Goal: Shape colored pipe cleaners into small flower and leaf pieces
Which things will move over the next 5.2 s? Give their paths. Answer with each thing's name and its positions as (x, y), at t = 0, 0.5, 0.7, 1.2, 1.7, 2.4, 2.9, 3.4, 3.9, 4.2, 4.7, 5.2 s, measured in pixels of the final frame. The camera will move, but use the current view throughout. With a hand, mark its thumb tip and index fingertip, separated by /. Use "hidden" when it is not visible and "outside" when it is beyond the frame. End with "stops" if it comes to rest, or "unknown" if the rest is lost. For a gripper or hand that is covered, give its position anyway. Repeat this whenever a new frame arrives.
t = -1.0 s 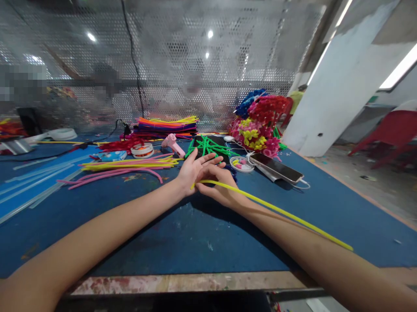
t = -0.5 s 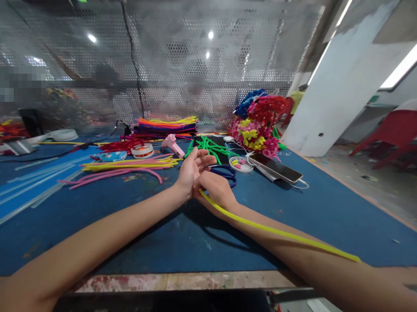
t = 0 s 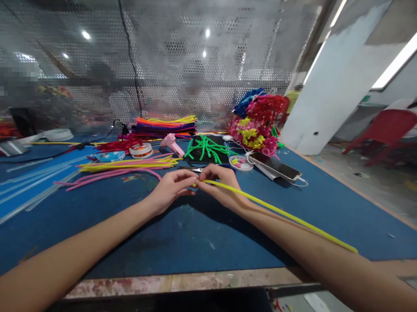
yellow pipe cleaner: (266, 205) (214, 161) (195, 170) (197, 173) (203, 172) (205, 181) (203, 161) (203, 148) (205, 151) (197, 149) (205, 156) (199, 180)
left hand: (196, 177)/(198, 177) (188, 171)/(186, 168) (190, 173)/(189, 169) (193, 175)/(196, 171) (199, 185)/(206, 170) (200, 182)/(206, 181) (194, 177)/(186, 170) (198, 180)/(187, 173) (200, 183)/(198, 172) (200, 183)/(199, 172) (200, 187)/(200, 181) (201, 186)/(200, 180)
right hand: (198, 182)/(201, 182) (197, 185)/(201, 190) (201, 177)/(197, 172) (201, 173)/(199, 173) (207, 170)/(204, 170) (203, 176)/(204, 169) (202, 173)/(205, 158) (202, 173)/(206, 157) (202, 173)/(206, 155) (200, 175)/(195, 168) (200, 177)/(195, 176) (204, 175)/(200, 176)

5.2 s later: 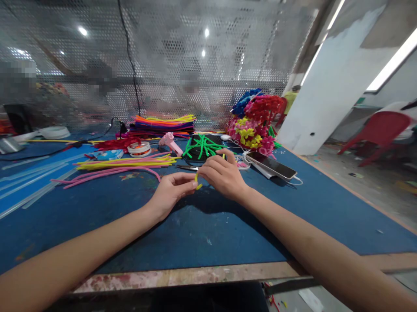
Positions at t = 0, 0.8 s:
left hand: (199, 183)/(198, 178) (192, 176)/(190, 169)
right hand: (202, 173)/(198, 174) (194, 177)/(191, 174)

